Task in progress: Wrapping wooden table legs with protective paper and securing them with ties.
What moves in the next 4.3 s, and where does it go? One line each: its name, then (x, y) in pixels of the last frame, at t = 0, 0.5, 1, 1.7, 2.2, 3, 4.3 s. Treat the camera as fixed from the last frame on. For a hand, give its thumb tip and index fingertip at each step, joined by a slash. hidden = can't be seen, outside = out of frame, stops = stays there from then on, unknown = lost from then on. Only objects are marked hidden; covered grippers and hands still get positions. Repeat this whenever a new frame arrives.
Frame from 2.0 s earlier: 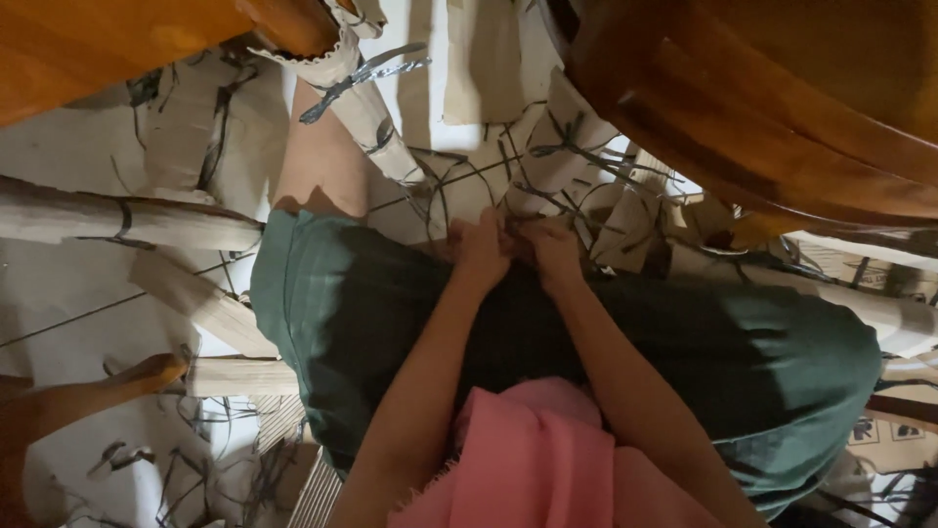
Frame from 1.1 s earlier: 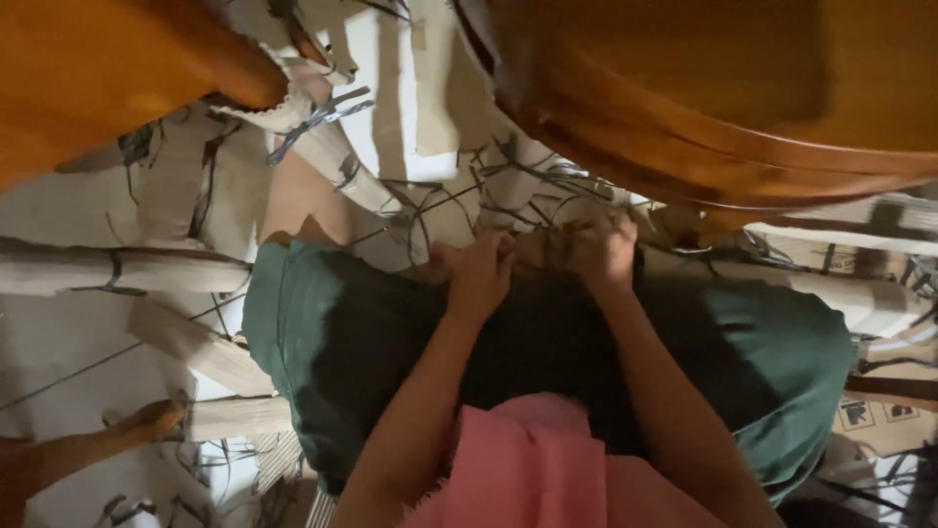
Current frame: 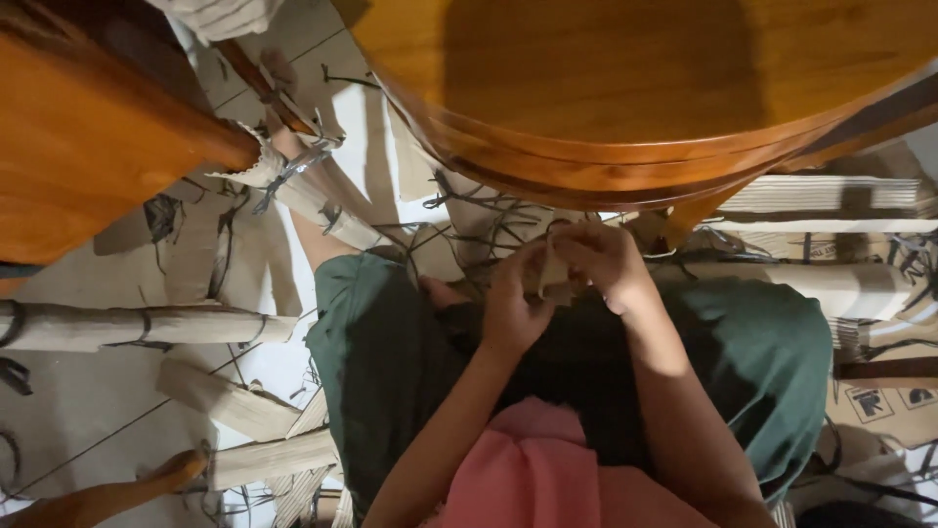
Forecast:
corrugated cardboard strip: (554, 273) (569, 289) (592, 248) (675, 236) (700, 226) (680, 251) (701, 251)
left hand: (549, 284)/(541, 243) (548, 285)/(584, 258) (629, 268)/(600, 235) (670, 248)/(651, 212) (687, 262)/(694, 214) (649, 269)/(686, 223) (664, 244)/(659, 235)
right hand: (560, 239)/(558, 234) (570, 236)/(554, 239) (609, 243)/(622, 253) (678, 269)/(704, 242) (679, 269)/(722, 220) (720, 263)/(702, 253) (673, 263)/(696, 230)

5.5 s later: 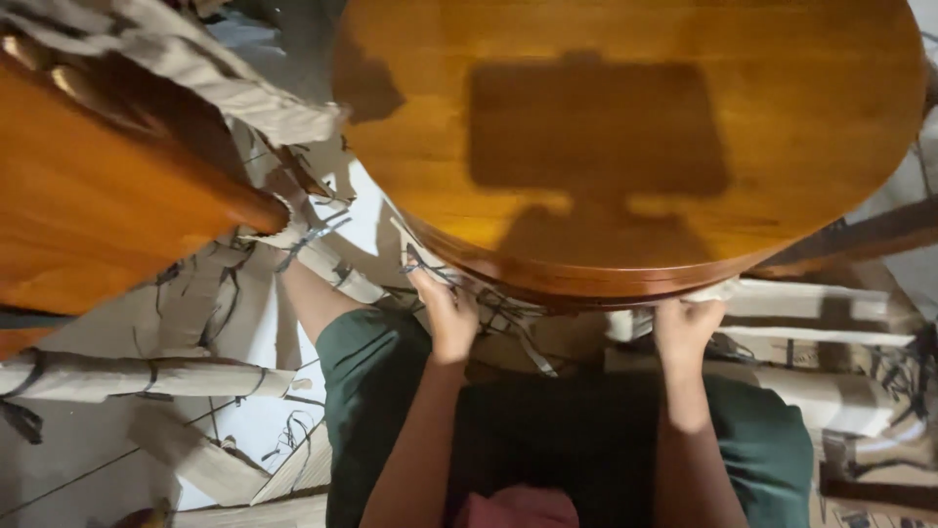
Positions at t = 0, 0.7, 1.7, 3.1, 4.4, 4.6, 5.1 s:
round wooden table: (623, 132) (582, 127) (536, 213) stops
corrugated cardboard strip: (703, 293) (635, 297) (624, 301) (620, 303) (649, 308) (644, 306) (655, 307)
left hand: (455, 287)/(409, 244) (410, 238)/(373, 213) (598, 309)/(589, 280) (591, 346)/(577, 346) (574, 383)/(577, 369) (582, 381)/(594, 378) (579, 376)/(589, 363)
right hand: (657, 272)/(698, 242) (605, 288)/(649, 264) (643, 314)/(649, 320) (598, 310)/(640, 269) (636, 312)/(639, 313) (641, 318)/(639, 314) (635, 311)/(668, 289)

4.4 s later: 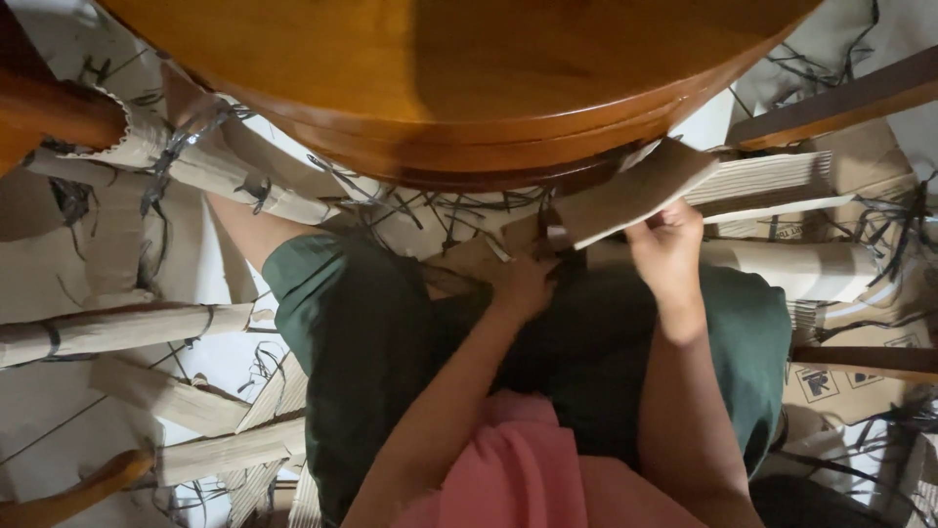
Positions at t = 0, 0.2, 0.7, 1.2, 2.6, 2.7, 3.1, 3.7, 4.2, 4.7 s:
corrugated cardboard strip: (630, 195) (625, 193) (637, 193) (616, 174) (607, 179) (613, 175) (654, 169) (611, 199) hidden hidden
left hand: (551, 282)/(554, 267) (560, 279)/(572, 274) (556, 276)/(566, 261) (552, 259)/(555, 238) (541, 245)/(547, 239) (537, 252)/(544, 245) (499, 252)/(495, 263) (478, 237)/(479, 227) (541, 289)/(553, 278) (547, 279)/(554, 273)
right hand: (617, 202)/(620, 202) (622, 207)/(620, 203) (616, 201)/(655, 171) (564, 206)/(641, 160) (569, 178)/(625, 167) (553, 191)/(626, 176) (560, 227)/(669, 220) (615, 191)/(617, 193) (568, 297)/(553, 252) (620, 214)/(620, 214)

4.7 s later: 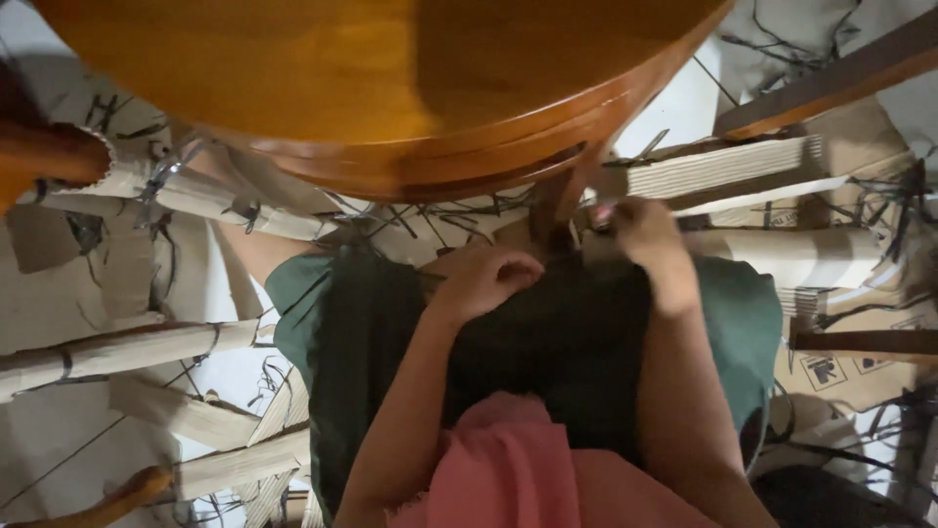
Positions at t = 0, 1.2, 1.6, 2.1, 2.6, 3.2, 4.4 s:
corrugated cardboard strip: hidden (617, 220) (651, 211) (605, 225) (592, 196) (582, 190) (576, 189)
black plastic tie: hidden (695, 289) (689, 296) (637, 297) (636, 224) (613, 234) (607, 188)
left hand: (534, 280)/(542, 274) (598, 280)/(608, 265) (605, 292)/(609, 300) (527, 255)/(520, 264) (561, 253)/(539, 238) (565, 196)/(532, 195) (541, 209)/(502, 200)
right hand: (607, 212)/(608, 211) (658, 220)/(662, 228) (668, 210)/(657, 210) (622, 226)/(627, 207) (600, 209)/(598, 195) (618, 218)/(627, 208) (621, 159)/(630, 151)

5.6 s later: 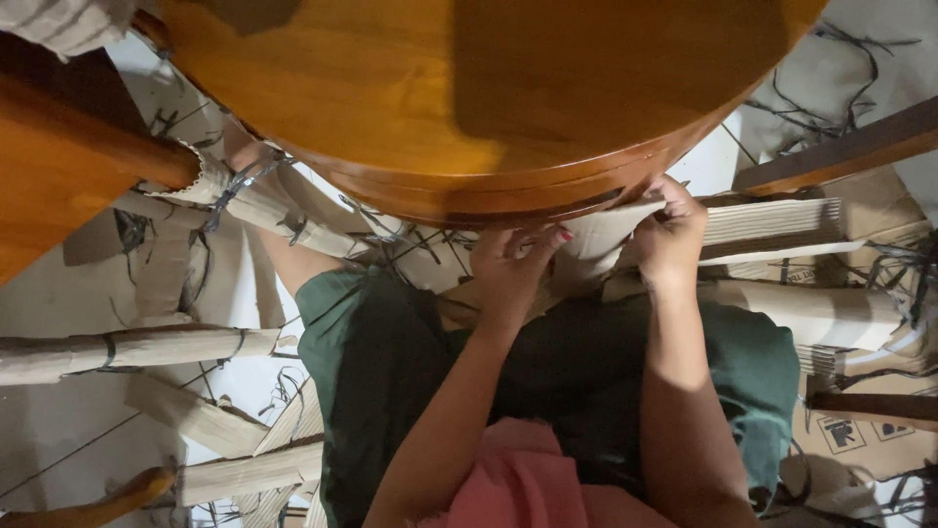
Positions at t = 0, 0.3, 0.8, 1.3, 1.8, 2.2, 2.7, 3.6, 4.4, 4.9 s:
corrugated cardboard strip: (598, 238) (604, 239) (596, 237) (603, 223) (607, 219) (613, 225) stops
black plastic tie: (654, 213) (647, 206) (628, 220) (560, 247) (591, 255) (590, 238) (640, 236) (622, 266) (598, 245) (585, 251)
left hand: (562, 236)/(535, 205) (567, 233)/(537, 233) (579, 235)/(552, 205) (533, 225)/(536, 237) (608, 275)/(598, 278) (573, 248)/(589, 232) (601, 249)/(605, 256) (603, 260)/(620, 252) (603, 249)/(575, 260) (560, 264)/(546, 216)
right hand: (636, 189)/(624, 194) (681, 204)/(668, 189) (611, 226)/(632, 215) (569, 222)/(604, 237) (600, 258)/(586, 236) (603, 239)/(601, 248) (675, 242)/(662, 256) (648, 272)/(657, 271) (615, 273)/(596, 270) (613, 269)/(599, 270)

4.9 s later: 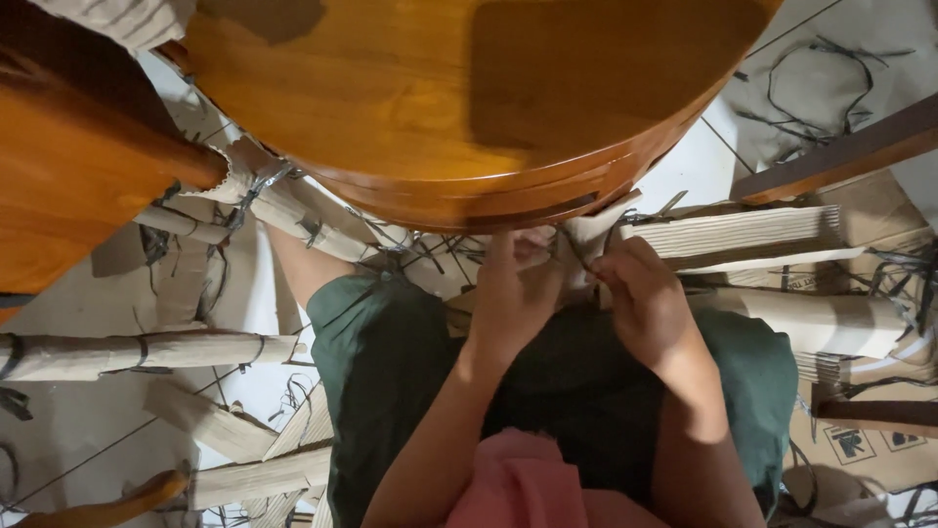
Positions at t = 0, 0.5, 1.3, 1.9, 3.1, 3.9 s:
left hand: (554, 266)/(540, 221) (564, 253)/(562, 258) (487, 280)/(481, 275) (484, 227)/(473, 247) (577, 239)/(582, 234) (582, 238)/(603, 245)
right hand: (607, 271)/(593, 273) (599, 267)/(589, 265) (594, 277)/(588, 287) (657, 229)/(643, 247) (659, 226)/(650, 243) (649, 233)/(637, 253)

